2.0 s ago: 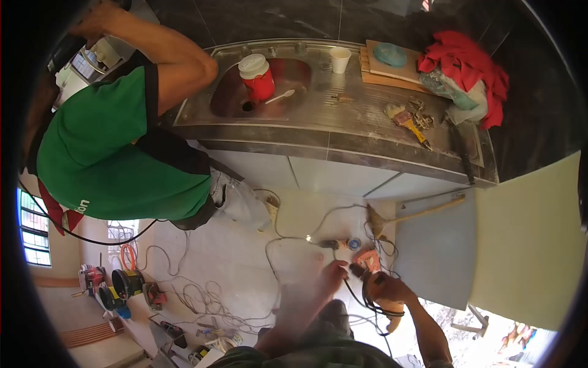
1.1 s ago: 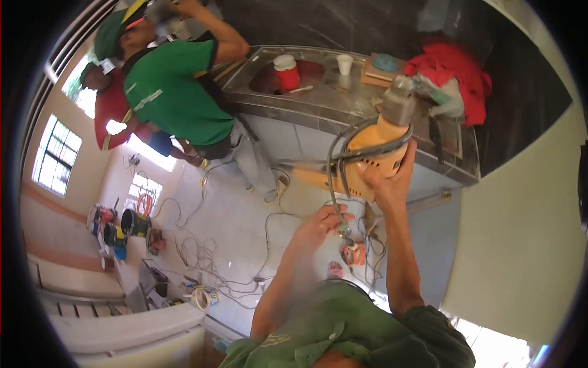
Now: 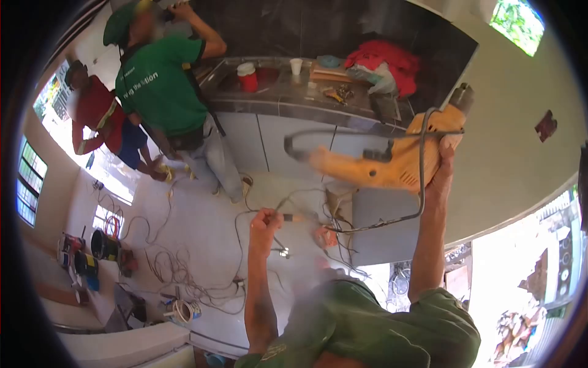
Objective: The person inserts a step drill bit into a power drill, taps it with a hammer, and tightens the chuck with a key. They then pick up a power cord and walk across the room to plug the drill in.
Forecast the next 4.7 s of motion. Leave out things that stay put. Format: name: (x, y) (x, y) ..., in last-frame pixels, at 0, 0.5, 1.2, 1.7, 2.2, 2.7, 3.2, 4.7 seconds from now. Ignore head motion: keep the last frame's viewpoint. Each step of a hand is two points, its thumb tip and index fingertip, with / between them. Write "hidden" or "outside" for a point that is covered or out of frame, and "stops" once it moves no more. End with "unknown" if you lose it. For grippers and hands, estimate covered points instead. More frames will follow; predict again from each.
orange power drill: (415, 156) (361, 157) (402, 186) (353, 222) (329, 185) (332, 191) (305, 207) (281, 217)
conical step drill bit: (296, 84) (296, 84) (296, 84) (296, 84) (296, 84) (267, 136) (237, 200) hidden
black drill power cord: (386, 223) (309, 156) (270, 223) (279, 217) (273, 213) (268, 210) (265, 207) (255, 251)
left hand: (283, 219)/(279, 216) (303, 192)/(307, 196) (252, 234)/(248, 235) (262, 193)/(258, 190) (287, 93)/(289, 83) (298, 85)/(297, 81) (239, 200)/(239, 202) (250, 264)/(248, 264)
right hand: (444, 141)/(433, 127) (346, 182)/(369, 131) (408, 182)/(416, 153) (356, 210)/(358, 204) (324, 183)/(332, 181) (317, 185)/(325, 186) (300, 206)/(305, 200) (283, 208)/(273, 208)

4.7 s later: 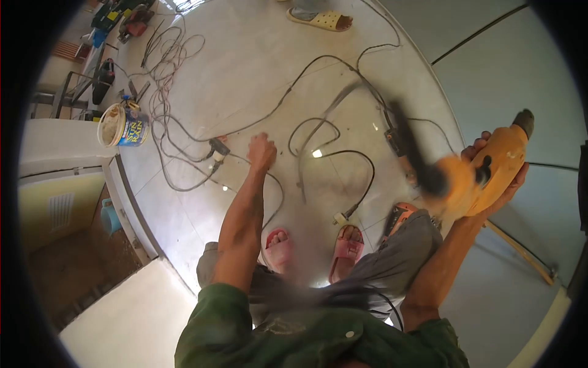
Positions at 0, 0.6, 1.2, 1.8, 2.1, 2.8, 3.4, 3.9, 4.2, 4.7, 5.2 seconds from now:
orange power drill: (487, 173) (492, 167) (461, 164) (417, 212) (404, 259) (381, 264) (349, 264) (338, 265) (336, 264) (326, 266) (342, 265)
metal chuck key: hidden hidden (318, 159) (395, 101) (405, 191) (426, 225) (339, 223) (324, 230) (295, 207) hidden hidden
black drill power cord: (308, 147) (323, 156) (341, 156) (340, 176) (259, 191) (322, 163) (293, 174) (267, 186) (249, 182) (281, 183) (307, 178)
left hand: (269, 144)/(265, 140) (292, 158)/(290, 150) (308, 163)/(303, 157) (413, 97)/(407, 80) (396, 197)/(406, 186) (416, 232)/(432, 205) (328, 230)/(341, 217) (314, 234)/(315, 221) (298, 217)/(290, 199) (330, 267)/(331, 228) (335, 281)/(350, 243)
right hand: (524, 171)/(503, 130) (516, 166)/(510, 141) (496, 147)/(493, 134) (429, 195)/(438, 157) (423, 264)/(422, 215) (422, 246)/(418, 211) (361, 260)/(356, 217) (353, 256)/(368, 214) (347, 252)/(367, 215) (316, 274)/(339, 219) (331, 299)/(333, 242)

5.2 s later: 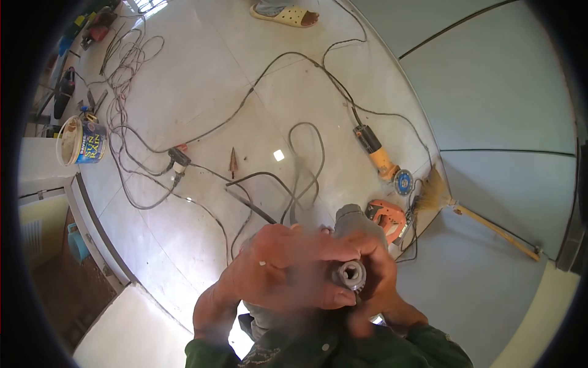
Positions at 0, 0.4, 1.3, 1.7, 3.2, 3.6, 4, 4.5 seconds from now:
orange power drill: (345, 287) (320, 283) (323, 277) (323, 260) (314, 258) (316, 256) (320, 261) (319, 253)
conical step drill bit: (233, 162) (233, 162) (233, 157) (228, 172) (238, 160) (212, 163) (222, 161) (236, 151)
black drill power cord: (289, 189) (266, 194) (278, 211) (289, 195) (288, 210) stops
left hand: (339, 305)/(352, 261) (300, 278)/(297, 241) (238, 160)/(228, 159) (238, 179)/(232, 174) (241, 161)/(235, 156) (216, 163)/(209, 159) (223, 163)/(217, 159) (237, 152)/(233, 145)
right hand: (341, 327)/(328, 260) (344, 321)/(327, 253) (347, 292)/(337, 238) (356, 261)/(319, 225) (328, 275)/(341, 214) (330, 269)/(340, 214) (335, 274)/(344, 217) (334, 274)/(339, 212)

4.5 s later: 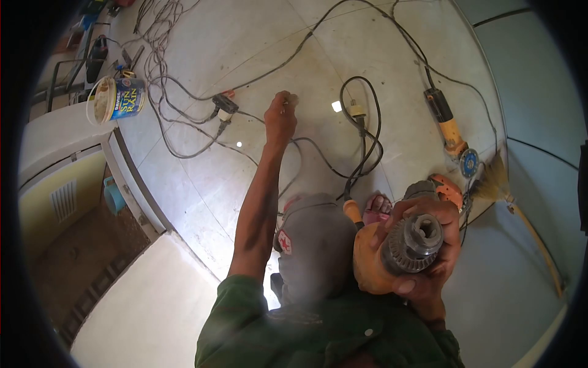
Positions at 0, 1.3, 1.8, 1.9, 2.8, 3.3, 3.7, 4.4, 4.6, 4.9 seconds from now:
orange power drill: (386, 259) (399, 239) (398, 242) (400, 245) (392, 284) (389, 269) (387, 271) (395, 283) stops
conical step drill bit: (290, 99) (282, 96) (289, 96) (285, 92) (428, 173) (478, 190) (469, 181) (463, 192) stops
left hand: (291, 100)/(287, 92) (286, 99)/(278, 93) (286, 97)/(281, 91) (282, 93)/(278, 88) (409, 177)/(413, 166) (473, 210)/(468, 184) (467, 201)/(441, 173) (462, 211)/(469, 189) (446, 199)/(465, 175) (457, 201)/(458, 184)
right hand: (400, 298)/(418, 203) (384, 267)/(411, 197) (377, 273)/(416, 194) (387, 278)/(415, 193) (400, 267)/(411, 239) (404, 247)/(393, 201) (404, 249)/(397, 202) (408, 273)/(405, 204) (417, 278)/(412, 205) (403, 277)/(414, 200)

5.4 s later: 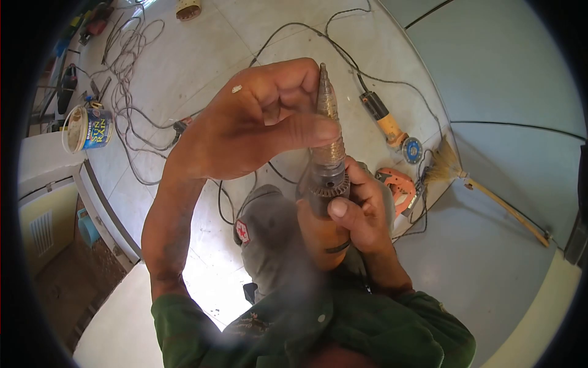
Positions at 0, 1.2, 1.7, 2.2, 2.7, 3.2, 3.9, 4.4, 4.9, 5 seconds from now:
orange power drill: (324, 232) (325, 233) (329, 233) (338, 243) (329, 242) (329, 241) (326, 241) (328, 242) (322, 233) (316, 239)
conical step drill bit: (327, 123) (326, 124) (326, 129) (324, 135) (333, 125) (327, 136) (327, 150) (327, 137) (331, 131) (338, 140)
left hand: (333, 131)/(296, 120) (335, 134)/(297, 121) (325, 138)/(331, 119) (340, 186)/(354, 151) (349, 166)/(350, 134) (333, 176)/(348, 140) (336, 198)/(336, 129) (334, 172)/(330, 111) (335, 196)/(349, 149) (331, 195)/(341, 156)
right hand: (320, 214)/(321, 165) (324, 200)/(315, 167) (328, 205)/(315, 176) (324, 206)/(329, 154) (339, 217)/(321, 174) (330, 219)/(320, 185) (322, 224)/(323, 181) (322, 221)/(321, 177) (330, 216)/(320, 187) (332, 216)/(328, 184)

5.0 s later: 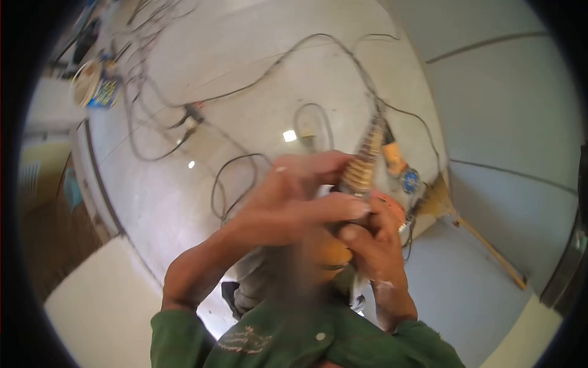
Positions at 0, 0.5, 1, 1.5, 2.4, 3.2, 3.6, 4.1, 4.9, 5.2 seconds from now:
orange power drill: (331, 247) (334, 249) (309, 252) (307, 235) (338, 254) (341, 260) (342, 269) (364, 286) (359, 269) (357, 276)
conical step drill bit: (366, 158) (367, 156) (389, 163) (374, 136) (373, 154) (369, 147) (376, 162) (392, 189) (372, 169) (371, 166)
metal chuck key: hidden hidden hidden hidden hidden (290, 202) (336, 221) (352, 240) hidden hidden
black drill power cord: (234, 161) (234, 161) (234, 161) (236, 160) (259, 162) (300, 145) (323, 161) (324, 171) (328, 142) (306, 135)
left hand: (361, 207)/(371, 173) (371, 209)/(385, 163) (320, 193)/(326, 141) (229, 228)/(224, 223) (234, 204)/(228, 206) (287, 218)/(283, 197) (321, 222)/(321, 222) (348, 234)/(341, 240) (343, 190)/(341, 229) (336, 186)/(313, 183)
right hand: (349, 228)/(345, 197) (381, 233)/(350, 196) (354, 240)/(354, 187) (374, 191)/(337, 152) (372, 226)/(342, 184) (368, 230)/(345, 175) (350, 247)/(361, 198) (378, 280)/(366, 209) (347, 229)/(343, 211) (347, 225)/(341, 215)

